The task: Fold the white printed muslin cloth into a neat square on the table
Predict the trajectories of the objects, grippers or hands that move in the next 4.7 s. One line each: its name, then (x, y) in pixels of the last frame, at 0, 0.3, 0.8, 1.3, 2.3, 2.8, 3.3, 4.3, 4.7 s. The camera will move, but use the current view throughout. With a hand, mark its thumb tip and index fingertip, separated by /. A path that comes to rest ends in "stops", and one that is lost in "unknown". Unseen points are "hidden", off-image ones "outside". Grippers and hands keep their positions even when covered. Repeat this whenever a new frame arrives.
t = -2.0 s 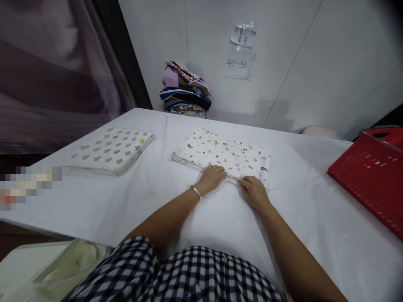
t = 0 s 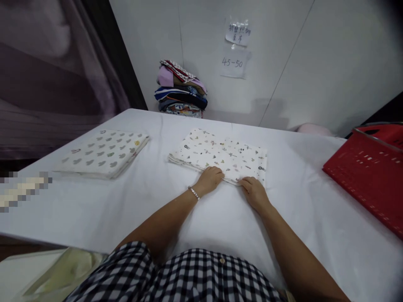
folded white cloth with small colorful prints: (220, 155) (220, 155) (219, 156) (219, 155) (229, 166) (228, 164) (227, 164) (229, 166) (229, 167)
left hand: (222, 178)/(224, 178) (224, 180)/(225, 178) (230, 181)/(233, 180) (230, 181)/(232, 181) (227, 187)/(226, 185) (216, 184)/(218, 180) (211, 180)/(217, 179) (201, 180)/(204, 178) (191, 178)/(195, 176)
right hand: (243, 185)/(237, 182) (257, 188)/(253, 181) (266, 195)/(259, 188) (266, 192)/(264, 186) unknown

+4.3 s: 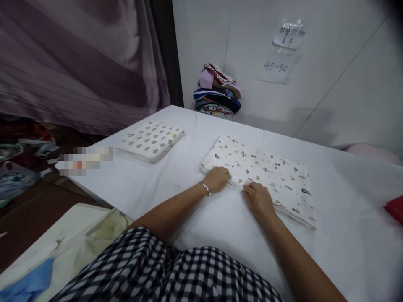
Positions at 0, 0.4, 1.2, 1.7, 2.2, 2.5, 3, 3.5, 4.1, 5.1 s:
left hand: (226, 181)/(229, 180) (216, 177)/(221, 176) (203, 172)/(209, 169) (202, 170)/(209, 168) (200, 170)/(207, 170) (201, 168)/(204, 167) (199, 170)/(205, 167) (200, 169)/(203, 170) (202, 172)/(203, 169) (206, 171)/(206, 164)
right hand: (244, 191)/(243, 189) (232, 184)/(231, 184) (226, 182)/(224, 180) (216, 177)/(216, 177) (214, 178)/(212, 177) (215, 178)/(211, 175) (213, 176)/(212, 175) (214, 177)/(211, 178) (217, 184)/(211, 178) (306, 206)/(313, 195)

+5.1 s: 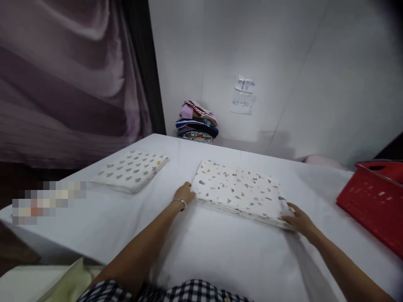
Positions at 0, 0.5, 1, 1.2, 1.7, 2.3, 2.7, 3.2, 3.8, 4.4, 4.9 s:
folded white cloth with small colorful prints: (238, 190) (260, 199) stops
left hand: (193, 194)/(192, 187) (224, 213)/(219, 211) (218, 205)/(221, 207) (218, 202)/(219, 200) (221, 199)/(218, 199) (219, 200)/(219, 201) stops
right hand: (284, 213)/(287, 202) (271, 200)/(269, 196) (219, 200)/(222, 201) (223, 200)/(224, 203) (223, 198)/(225, 200) (223, 202)/(223, 203) (220, 204)/(222, 204) (222, 201)/(222, 201) (225, 197)/(223, 199) (227, 176)/(225, 176) (221, 177)/(219, 175)

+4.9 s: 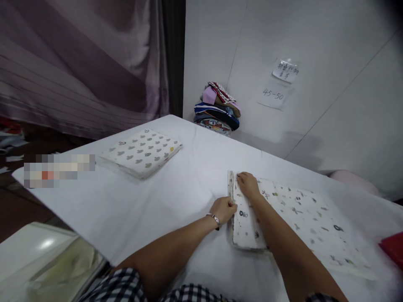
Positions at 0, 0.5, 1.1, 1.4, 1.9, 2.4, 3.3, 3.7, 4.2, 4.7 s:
right hand: (238, 179)/(235, 176) (247, 184)/(247, 179) (235, 215)/(236, 212) (237, 212)/(237, 211) (241, 212)/(239, 209) (241, 212)/(238, 209) (242, 213)/(240, 210) (243, 212)/(241, 208) (237, 212)/(239, 210) (243, 211)/(243, 206)

